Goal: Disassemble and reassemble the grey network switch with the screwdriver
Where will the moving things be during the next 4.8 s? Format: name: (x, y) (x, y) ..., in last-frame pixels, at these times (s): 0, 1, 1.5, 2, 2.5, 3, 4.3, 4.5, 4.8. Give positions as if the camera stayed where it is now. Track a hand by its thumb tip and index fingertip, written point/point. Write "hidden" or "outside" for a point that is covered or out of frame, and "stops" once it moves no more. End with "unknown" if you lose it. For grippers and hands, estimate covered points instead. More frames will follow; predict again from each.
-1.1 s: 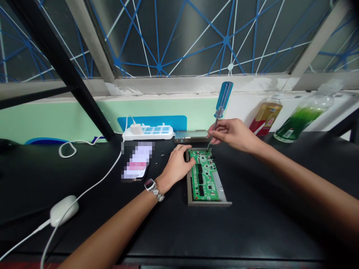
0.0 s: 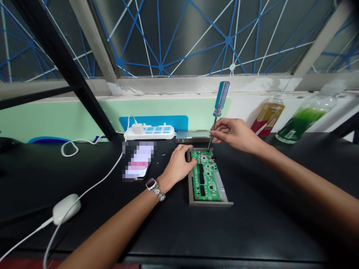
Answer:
blue-handled screwdriver: (217, 114) (222, 116) (220, 114) (223, 111) (220, 111) (218, 111) (240, 134) stops
left hand: (194, 159)/(195, 147) (194, 159)/(194, 147) (195, 157)/(196, 146) (216, 143)/(217, 144) (213, 143)/(218, 143) (213, 144)/(218, 144) (162, 155)/(163, 156) (161, 154)/(162, 155) (164, 154)/(166, 154)
right hand: (209, 135)/(214, 133) (209, 131)/(211, 132) (208, 131)/(212, 135) (215, 116)/(208, 108) (213, 113)/(218, 112) (213, 112)/(217, 113) (228, 137)/(229, 138) stops

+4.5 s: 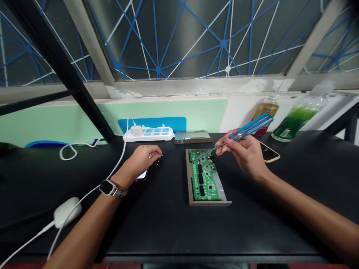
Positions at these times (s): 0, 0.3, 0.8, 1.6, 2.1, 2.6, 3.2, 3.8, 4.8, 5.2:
blue-handled screwdriver: (236, 136) (238, 136) (243, 136) (197, 147) (199, 146) (209, 145) (213, 143) (220, 139) (229, 129) (215, 105)
small screw: hidden hidden hidden (161, 161) (163, 160) (169, 160) (174, 163) (178, 159) (175, 149) (196, 145)
left hand: (160, 156)/(162, 157) (164, 155)/(165, 155) (166, 152)/(166, 152) (159, 156)/(162, 156) (160, 157)/(163, 157) (168, 163)/(168, 163) (167, 163)/(169, 164) (176, 162)/(178, 163) (174, 149)/(176, 152) (189, 141)/(191, 141)
right hand: (225, 139)/(226, 140) (225, 140)/(227, 139) (229, 138)/(231, 138) (187, 150)/(188, 148) (189, 150)/(190, 147) (201, 147)/(201, 145) (205, 145)/(207, 144) (212, 140)/(215, 140) (213, 132)/(209, 134) (202, 115)/(205, 120)

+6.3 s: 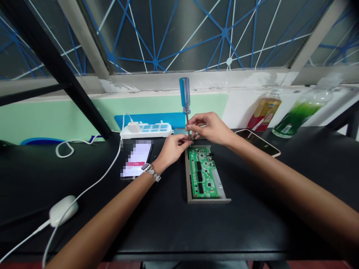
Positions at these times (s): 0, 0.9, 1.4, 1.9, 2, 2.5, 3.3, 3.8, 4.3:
blue-handled screwdriver: (187, 111) (195, 110) (194, 110) (192, 112) (193, 111) (192, 111) (192, 110) (194, 110) (196, 110)
open grey network switch with green circuit board: (205, 174) (205, 174) (205, 174) (205, 174) (205, 174) (205, 174) (205, 175) (198, 177) (199, 177)
left hand: (194, 142)/(195, 141) (196, 140)/(197, 139) (195, 140)/(196, 138) (195, 139)/(198, 138) (194, 139)/(196, 139) (194, 138)/(196, 138) (194, 140)/(197, 139) (194, 141)/(198, 140) (186, 135)/(188, 136)
right hand: (186, 129)/(189, 129) (190, 129)/(191, 129) (190, 129)/(192, 130) (189, 130)/(192, 131) (189, 130)/(192, 129) (190, 129)/(190, 129) (184, 109)/(188, 104) (184, 109)/(192, 106) (186, 105)/(190, 114)

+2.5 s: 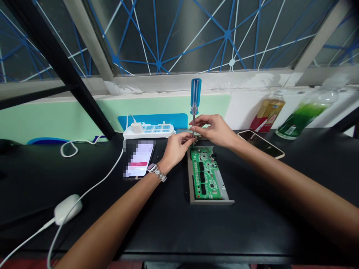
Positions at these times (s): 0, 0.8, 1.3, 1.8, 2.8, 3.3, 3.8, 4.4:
blue-handled screwdriver: (195, 112) (195, 111) (197, 111) (199, 110) (233, 133) (240, 131) (246, 131) (254, 132)
open grey network switch with green circuit board: (208, 175) (208, 175) (200, 177) stops
small screw: hidden hidden hidden (168, 165) (184, 161) (185, 159) (186, 158) (188, 157)
left hand: (196, 139)/(199, 139) (196, 141)/(200, 139) (197, 142)/(201, 141) (189, 136)/(191, 137) (185, 168)/(185, 166) (186, 162)/(187, 162) (185, 160)/(186, 160) (188, 160)/(189, 162)
right hand: (192, 130)/(193, 130) (187, 109)/(191, 104) (187, 110)/(195, 107) (189, 105)/(193, 114) (229, 127)/(224, 134) (236, 127)/(231, 134) (241, 129)/(236, 134) (246, 132)/(244, 134)

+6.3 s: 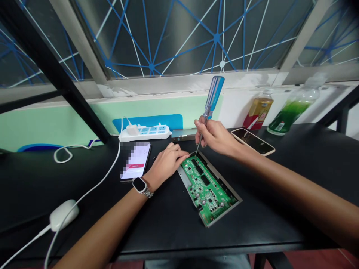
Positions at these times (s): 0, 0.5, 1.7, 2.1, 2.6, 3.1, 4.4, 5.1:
blue-handled screwdriver: (208, 114) (207, 116) (201, 117) (199, 117) (198, 118) (199, 118) (199, 117) (201, 118)
left hand: (189, 156)/(190, 157) (189, 156)/(189, 158) (200, 148)/(201, 147) (200, 148)/(200, 148) (199, 148)/(201, 146) (200, 147)/(201, 146) (201, 148)/(202, 145) (201, 148)/(204, 148)
right hand: (193, 123)/(198, 142) (194, 125)/(198, 144) (194, 140)/(194, 139) (195, 139)/(196, 139) (195, 138)/(197, 137) (194, 138)/(198, 137) (193, 137)/(197, 135) (197, 113)/(192, 108)

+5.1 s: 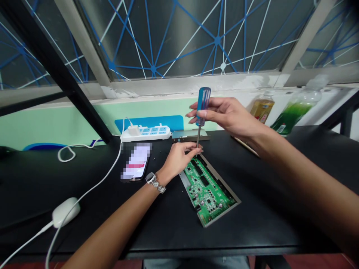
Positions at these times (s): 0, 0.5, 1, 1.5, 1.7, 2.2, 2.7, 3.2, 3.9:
blue-handled screwdriver: (201, 120) (201, 118) (192, 125) (183, 132) (180, 138) (230, 135) (234, 134) (234, 134) (240, 133)
small screw: (154, 158) (154, 158) (154, 158) (154, 158) (154, 159) (180, 152) (184, 152) (183, 152) (186, 150)
left hand: (201, 149)/(204, 148) (200, 149)/(204, 148) (199, 150)/(202, 148) (150, 119)/(159, 128) (154, 122)/(162, 131) (179, 158)/(183, 150) (186, 156)/(183, 156) (185, 155)/(183, 155) (186, 153)/(185, 154)
right hand: (196, 115)/(192, 109) (194, 115)/(202, 107) unknown

